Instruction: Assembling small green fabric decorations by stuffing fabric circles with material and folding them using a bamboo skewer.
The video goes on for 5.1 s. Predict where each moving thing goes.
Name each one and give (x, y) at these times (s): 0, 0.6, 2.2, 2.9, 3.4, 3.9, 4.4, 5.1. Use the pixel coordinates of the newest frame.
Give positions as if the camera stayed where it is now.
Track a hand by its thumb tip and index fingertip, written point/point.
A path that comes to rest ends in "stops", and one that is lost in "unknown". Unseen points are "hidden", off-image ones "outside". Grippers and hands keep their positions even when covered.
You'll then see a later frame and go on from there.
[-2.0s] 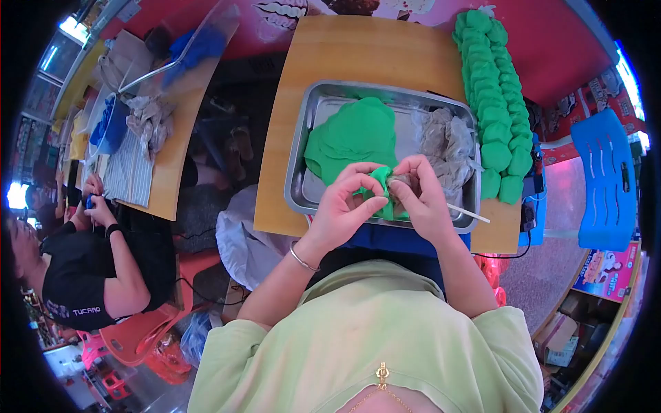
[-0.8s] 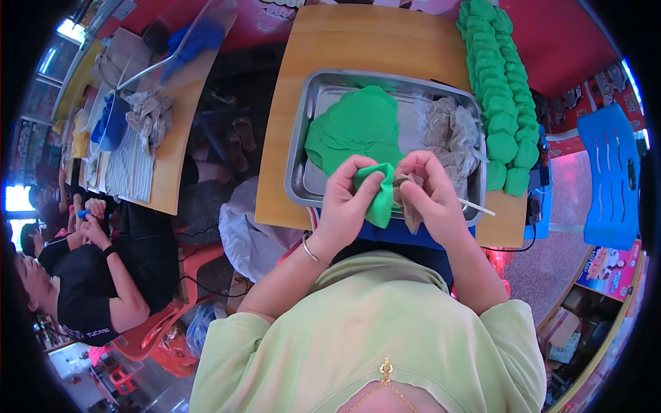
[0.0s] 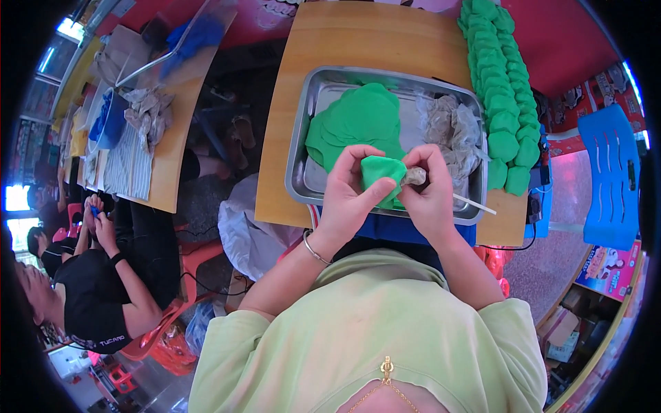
beige stuffing wad: (414, 177) (420, 162) (411, 173) (413, 171) (406, 179) (401, 179) (399, 179) (403, 172)
right hand: (395, 184)/(402, 163) (399, 159)/(411, 152) (407, 173)/(407, 159) (409, 173)/(413, 156) (408, 185)/(409, 159) (408, 187)/(400, 165) (401, 184)/(400, 167) (401, 174)/(408, 163)

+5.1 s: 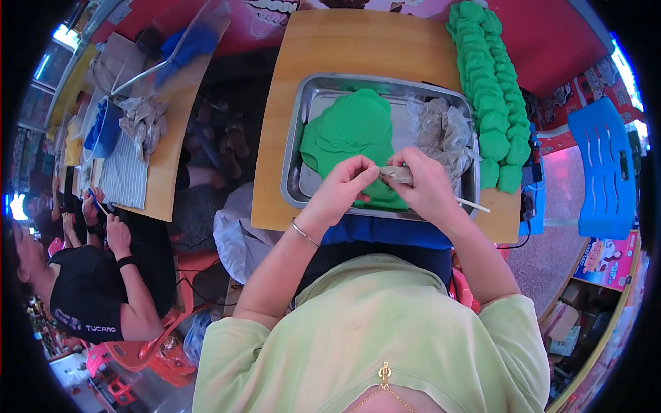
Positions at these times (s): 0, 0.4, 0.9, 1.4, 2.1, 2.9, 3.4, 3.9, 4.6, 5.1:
beige stuffing wad: (397, 174) (398, 178) (398, 183) (393, 187) (390, 183) (394, 173) (391, 171) (393, 168) (399, 161) (390, 180)
bamboo skewer: (460, 199) (460, 199) (460, 199) (460, 199) (460, 199) (460, 199) (455, 193) (473, 218) (432, 186) (433, 187)
left hand: (380, 168)/(378, 174) (381, 182)/(372, 169) (377, 187)/(374, 182) (380, 188)/(377, 183) (375, 182)/(373, 178) (372, 172)/(370, 167) (378, 180)/(377, 170) (372, 174)/(376, 168) (390, 179)/(387, 173) (378, 181)/(378, 174)
right hand: (395, 177)/(402, 165) (398, 181)/(402, 167) (402, 188)/(402, 176) (394, 188)/(396, 182) (390, 181)/(396, 176) (398, 180)/(395, 165) (396, 173)/(396, 160) (395, 174)/(397, 159) (395, 163)/(405, 150) (398, 181)/(395, 173)

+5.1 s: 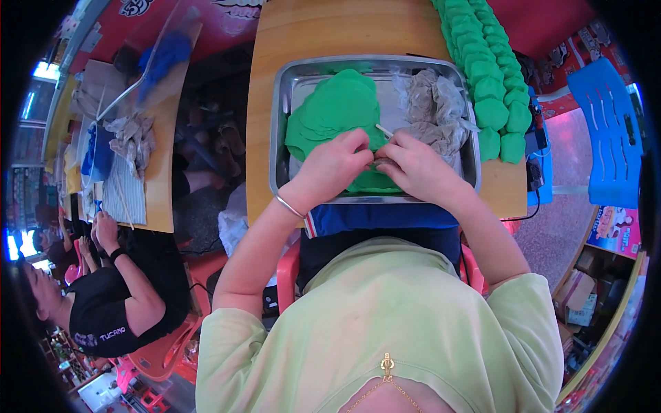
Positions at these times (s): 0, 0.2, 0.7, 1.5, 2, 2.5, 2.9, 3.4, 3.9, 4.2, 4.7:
green fabric pouch: (372, 173) (379, 174) (376, 173) (378, 170) (372, 171) (371, 173) (370, 171) (364, 169) (359, 178) stops
beige stuffing wad: (383, 163) (384, 160) (386, 154) (380, 153) (375, 156) (371, 159) (368, 154) (360, 151) hidden hidden hidden
left hand: (370, 167)/(369, 159) (375, 169)/(375, 162) (375, 164)/(373, 160) (371, 161)/(376, 151) (358, 164)/(367, 160) (362, 168)/(366, 156) (361, 161)/(367, 151) (356, 160)/(358, 148) (352, 175)/(357, 165) (352, 177)/(357, 167) (355, 179)/(351, 169)
right hand: (391, 164)/(387, 155) (389, 159)/(389, 149) (391, 158)/(392, 136) (397, 149)/(395, 132) (389, 155)/(387, 147) (381, 163)/(382, 151) (385, 156)/(386, 148) (382, 159)/(380, 146) (374, 168)/(375, 161) stops

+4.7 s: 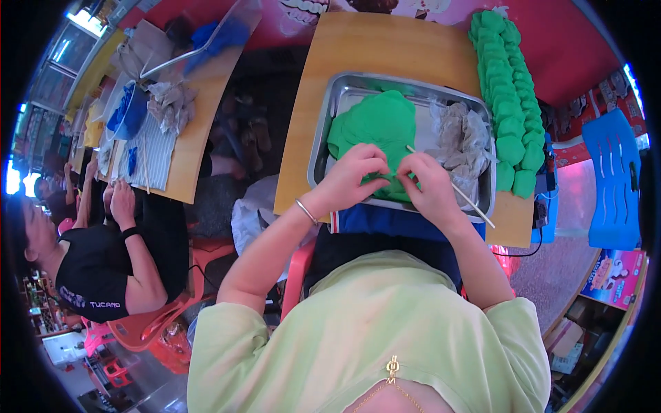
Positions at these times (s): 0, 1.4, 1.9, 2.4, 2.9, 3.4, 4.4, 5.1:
green fabric pouch: (393, 185) (394, 183) (397, 180) (390, 181) (401, 170) (399, 169) (398, 190) (449, 153)
left hand: (388, 184)/(386, 174) (380, 183)/(390, 179) (390, 189)/(400, 168) (385, 192)/(394, 171) (398, 182)/(398, 156) (392, 166)/(392, 149) (395, 164)/(409, 156) (389, 131)/(449, 139)
right hand: (406, 177)/(409, 171) (408, 183)/(411, 177) (414, 179)/(418, 174) (416, 184)/(416, 173) (419, 188)/(421, 171) (413, 190)/(420, 174) (409, 194)/(410, 170) (447, 133)/(456, 130)

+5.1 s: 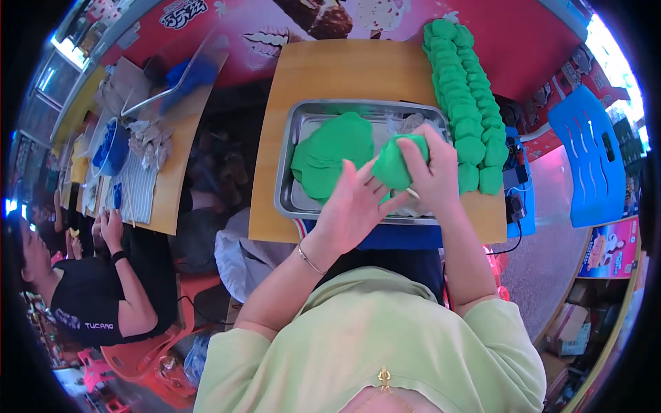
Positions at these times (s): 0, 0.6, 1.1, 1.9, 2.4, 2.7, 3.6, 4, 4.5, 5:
green fabric pouch: (399, 162) (416, 185) (351, 164) (341, 168) (372, 148) (370, 161) (390, 161) (400, 157) (404, 126) (469, 36)
left hand: (336, 151)/(398, 149) (326, 151)/(380, 146) (348, 165)/(353, 151) (347, 150)/(348, 152) (355, 117)/(361, 117) (351, 109)/(366, 113) (382, 157)/(392, 140) (394, 152)/(406, 140) (385, 138)/(386, 119) (367, 181)/(362, 137)
right hand: (394, 144)/(403, 140) (390, 158)/(400, 148) (370, 169)/(376, 154) (357, 185)/(372, 177) (393, 132)/(385, 118) (381, 144)/(370, 116) (401, 157)/(409, 144) (411, 157)/(419, 139) (418, 112)/(419, 104) (477, 30)/(477, 31)

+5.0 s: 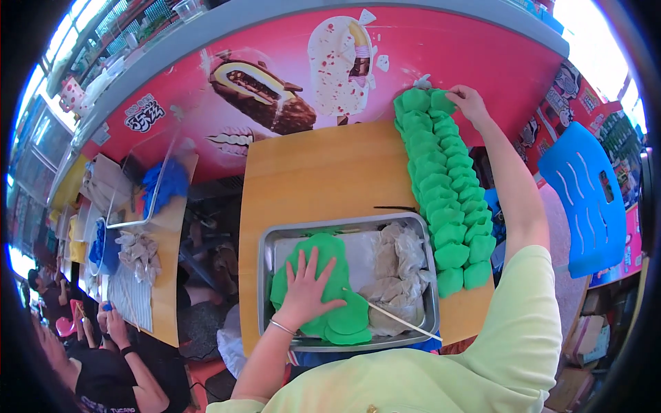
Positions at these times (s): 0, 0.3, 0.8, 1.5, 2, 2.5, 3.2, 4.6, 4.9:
flat green fabric piece: (348, 315) (348, 315) (348, 315) (336, 320) (333, 322) (331, 329) (325, 321) (327, 308) (323, 312)
left hand: (346, 301)/(335, 258) (347, 302)/(335, 259) (341, 297)/(332, 256) (315, 297)/(322, 290) (305, 298)/(306, 290) (330, 331)/(326, 302) (322, 317)/(304, 309) (331, 313)/(330, 309) (332, 317)/(325, 314)
right hand: (450, 91)/(450, 92) (443, 99)/(445, 99) (446, 93)/(447, 82) (365, 318)/(362, 299) (353, 304)/(353, 300) (359, 315)/(359, 312) (360, 309)/(367, 310) (341, 303)/(345, 299) (336, 305)/(339, 297)

